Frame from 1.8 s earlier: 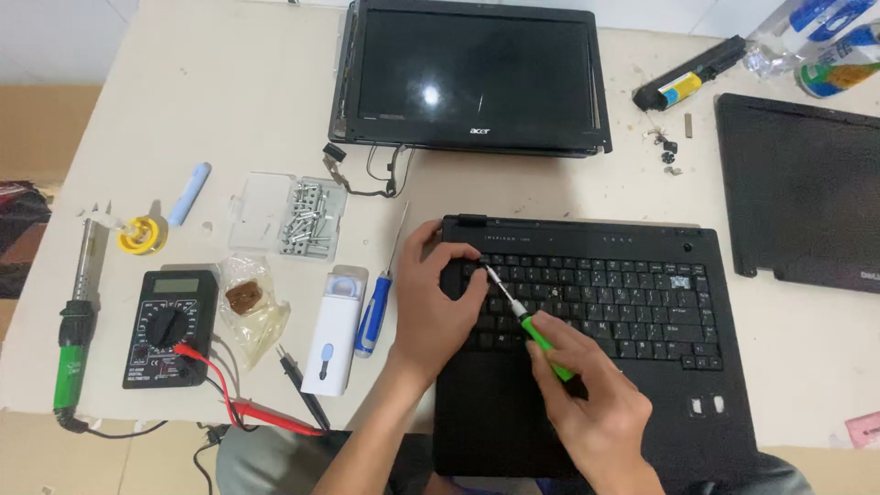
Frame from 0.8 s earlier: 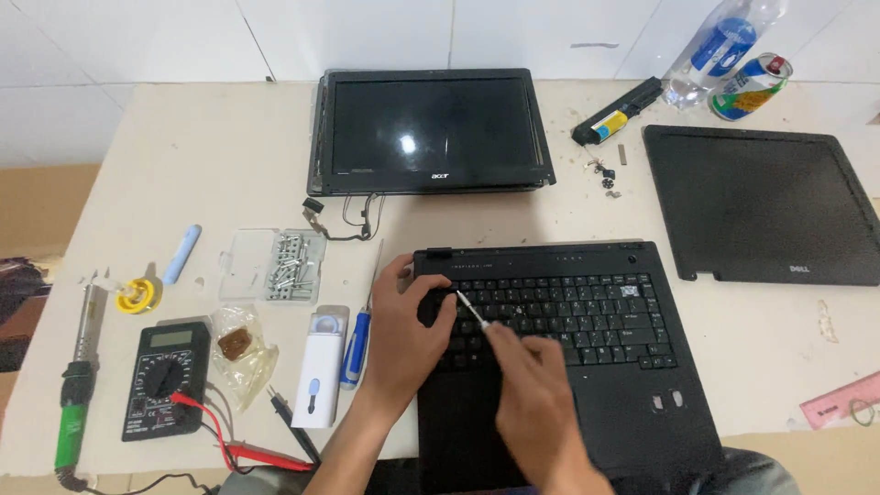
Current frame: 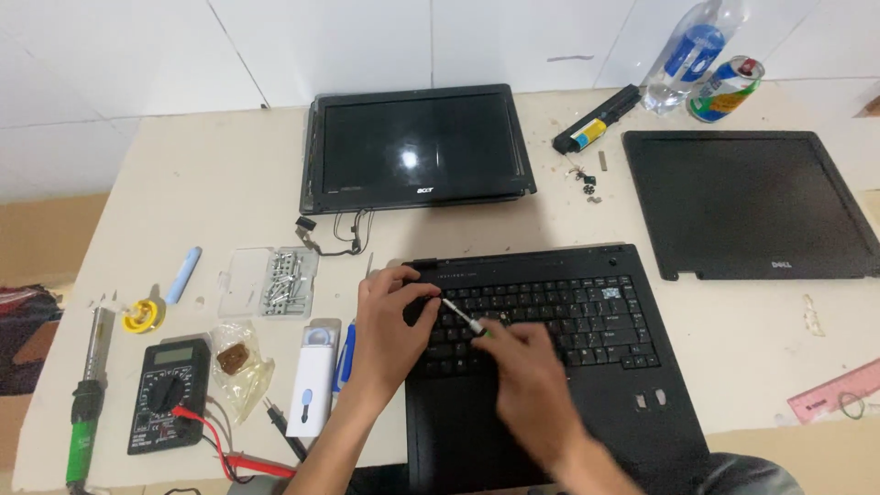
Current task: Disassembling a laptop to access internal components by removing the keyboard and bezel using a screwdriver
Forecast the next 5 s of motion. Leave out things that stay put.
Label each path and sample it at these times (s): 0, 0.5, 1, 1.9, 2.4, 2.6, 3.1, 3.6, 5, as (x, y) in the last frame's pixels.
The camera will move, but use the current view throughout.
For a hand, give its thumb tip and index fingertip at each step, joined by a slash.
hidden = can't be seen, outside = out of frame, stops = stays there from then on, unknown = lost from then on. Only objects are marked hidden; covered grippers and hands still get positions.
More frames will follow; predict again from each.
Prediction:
green-handled screwdriver: (478, 329) (467, 334) (463, 334) (467, 341) (467, 340) (512, 301) (506, 230) (489, 226) (454, 222)
left hand: (434, 299)/(440, 291) (432, 300)/(438, 294) (433, 301)/(438, 291) (432, 305)/(433, 293) (431, 304)/(432, 292) (433, 277)/(434, 263) (442, 266)/(443, 251) (443, 265)/(450, 254) (444, 265)/(443, 245)
right hand: (504, 355)/(476, 336) (473, 368)/(463, 338) (469, 365)/(459, 339) (477, 380)/(461, 356) (489, 373)/(466, 345) (514, 311)/(509, 290) (510, 213)/(529, 203) (484, 206)/(507, 203) (446, 192)/(461, 151)

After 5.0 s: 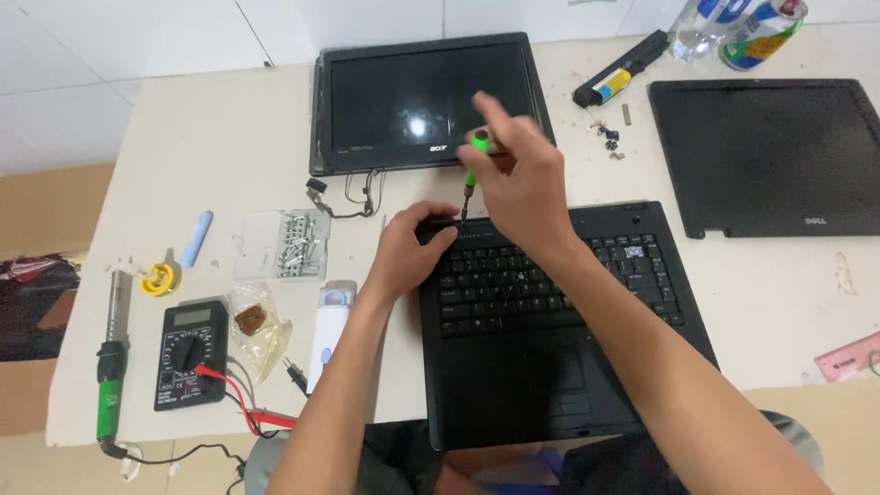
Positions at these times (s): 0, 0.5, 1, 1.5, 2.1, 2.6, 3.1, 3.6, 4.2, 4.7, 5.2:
green-handled screwdriver: (470, 179) (467, 177) (462, 179) (463, 182) (481, 189) (592, 216) (664, 275) (653, 272) (662, 274) stops
left hand: (458, 228)/(456, 208) (455, 223)/(458, 204) (454, 224)/(460, 208) (453, 226)/(460, 208) (453, 227)/(464, 218) (455, 215)/(458, 202) (449, 212)/(453, 205) (456, 220)/(452, 219) (441, 224)/(472, 207) (456, 217)/(461, 206) (437, 224)/(468, 203)
right hand: (463, 146)/(478, 100) (470, 149)/(468, 106) (470, 160)/(457, 116) (464, 156)/(446, 126) (480, 177)/(465, 140) (604, 211)/(629, 155) (699, 274)/(716, 238) (690, 271)/(703, 242) (702, 273)/(715, 251) stops

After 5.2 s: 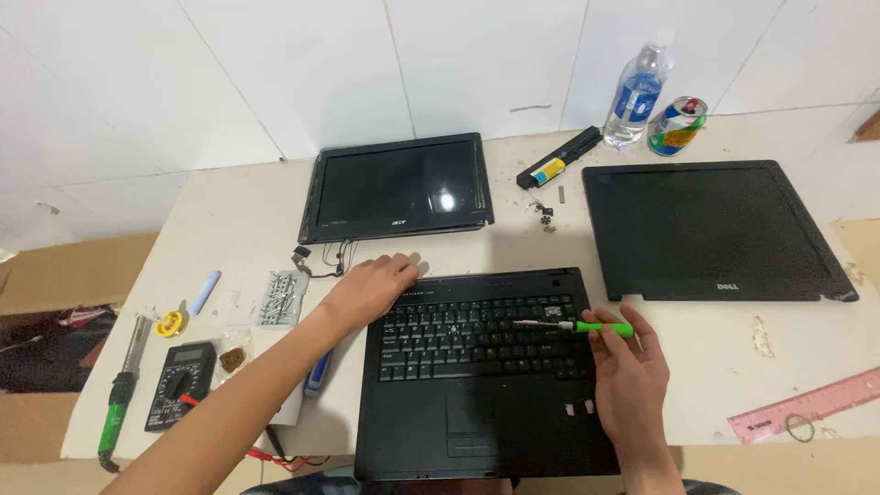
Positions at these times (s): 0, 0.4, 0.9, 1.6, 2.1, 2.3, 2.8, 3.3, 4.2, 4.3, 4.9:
green-handled screwdriver: (576, 326) (579, 327) (579, 329) (584, 334) (581, 334) (578, 334) (577, 335) (574, 334) (455, 244) stops
clear plastic box of screws: (267, 297) (267, 297) (267, 297) (267, 297) (268, 302) (274, 301) (285, 308) (307, 300) stops
left hand: (393, 282)/(419, 265) (419, 284)/(420, 261) (363, 230)/(358, 248) (241, 286)/(244, 291) (264, 338)/(259, 303) (266, 332)/(268, 306) (284, 349)/(276, 326) (301, 335)/(307, 311) (423, 281)/(441, 275) stops
right hand: (609, 331)/(621, 309) (609, 330)/(622, 308) (609, 331)/(623, 311) (612, 336)/(626, 313) (607, 334)/(623, 316) (605, 336)/(620, 316) (604, 335)/(618, 317) (601, 335)/(615, 317) (461, 225)/(465, 211) (461, 225)/(465, 211) (454, 225)/(458, 215)

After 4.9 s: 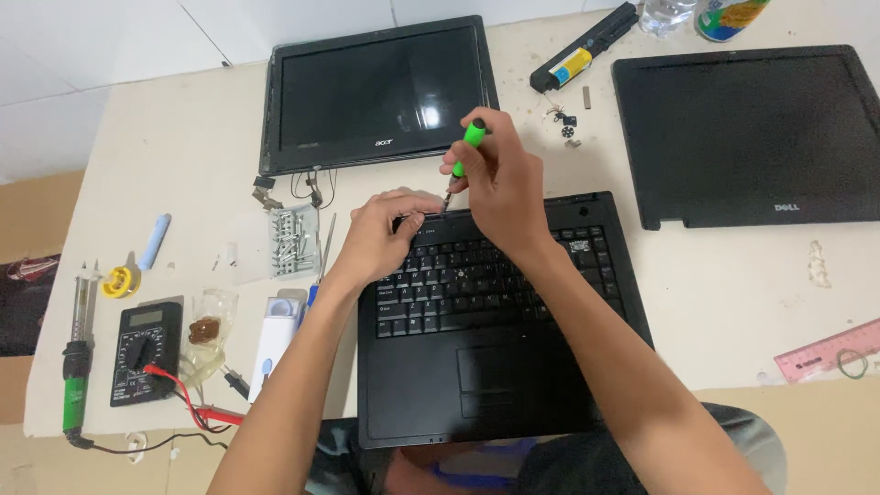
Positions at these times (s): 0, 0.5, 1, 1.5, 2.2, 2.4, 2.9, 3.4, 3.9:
green-handled screwdriver: (461, 165) (437, 174) (434, 192) (445, 294) (474, 157) (465, 149) (447, 154) (443, 166) (438, 165)
left hand: (422, 216)/(446, 207) (424, 215)/(441, 206) (423, 216)/(440, 207) (410, 212)/(431, 200) (423, 209)/(442, 201) (424, 208)/(444, 203) (426, 216)/(443, 205) (405, 210)/(401, 173) (405, 217)/(410, 188)
right hand: (460, 139)/(464, 124) (434, 162)/(414, 140) (446, 166)/(426, 168) (436, 313)/(449, 286) (475, 135)/(476, 151) (455, 137)/(463, 144) (429, 150)/(466, 156) (422, 170)/(459, 172) (421, 162)/(442, 158)

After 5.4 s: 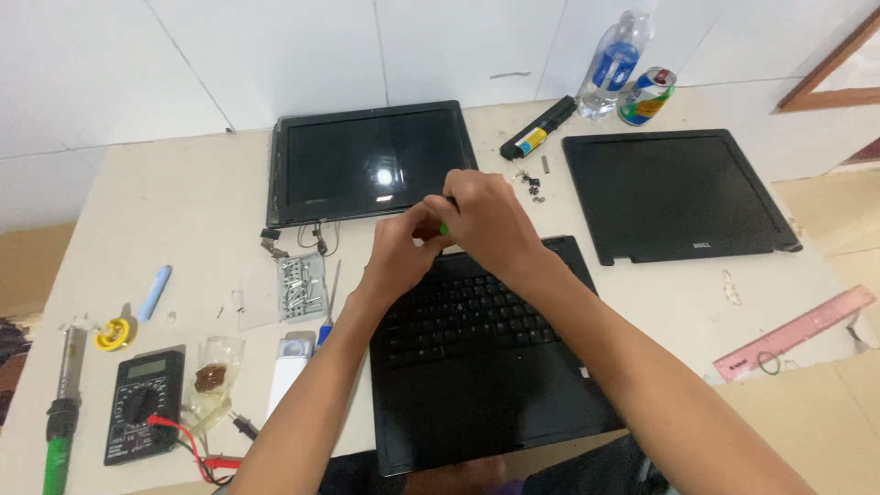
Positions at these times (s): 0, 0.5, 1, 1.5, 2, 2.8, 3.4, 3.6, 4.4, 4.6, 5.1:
left hand: (456, 231)/(444, 224) (454, 243)/(450, 214) (460, 255)/(445, 229) (455, 236)/(450, 220) (457, 237)/(451, 223) (448, 235)/(447, 223) (445, 245)/(446, 238) (441, 249)/(449, 245) (450, 243)/(449, 231) (454, 233)/(448, 226) (449, 254)/(451, 247)
right hand: (428, 194)/(455, 203) (440, 193)/(422, 202) (438, 200)/(429, 186) (430, 191)/(437, 171) (434, 195)/(439, 188) (427, 197)/(441, 189) (436, 201)/(439, 188) (445, 206)/(443, 190) (425, 201)/(425, 166) (425, 207)/(413, 191) (438, 225)/(428, 203)

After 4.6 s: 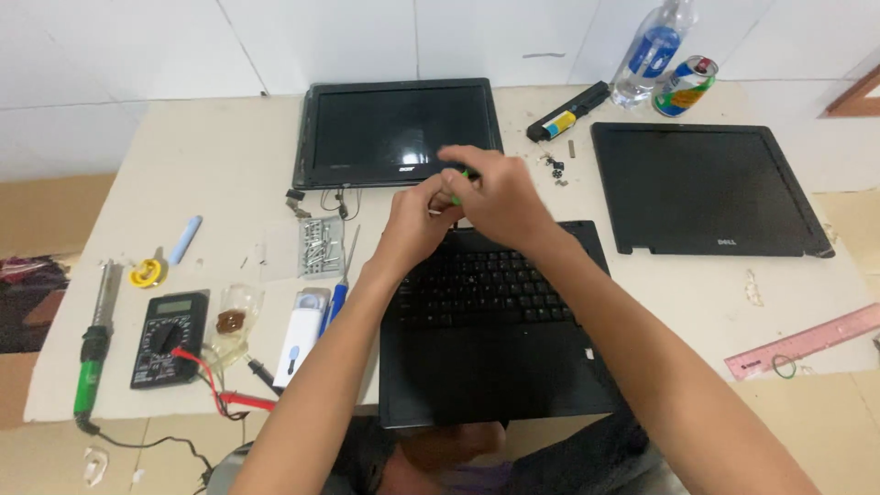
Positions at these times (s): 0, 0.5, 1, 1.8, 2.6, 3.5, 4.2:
green-handled screwdriver: (455, 195) (465, 205) (469, 214) (467, 180) (466, 190) (455, 179) (459, 179)
left hand: (471, 203)/(465, 196) (465, 224)/(467, 218) (454, 223)/(467, 205) (437, 223)/(453, 207) (439, 235)/(454, 223) (472, 193)/(465, 174) (464, 189)/(469, 175)
right hand: (444, 173)/(434, 156) (456, 193)/(448, 170) (466, 201)/(471, 196) (450, 161)/(451, 149) (464, 172)/(455, 149) (448, 150)/(452, 128) (457, 156)/(451, 137)

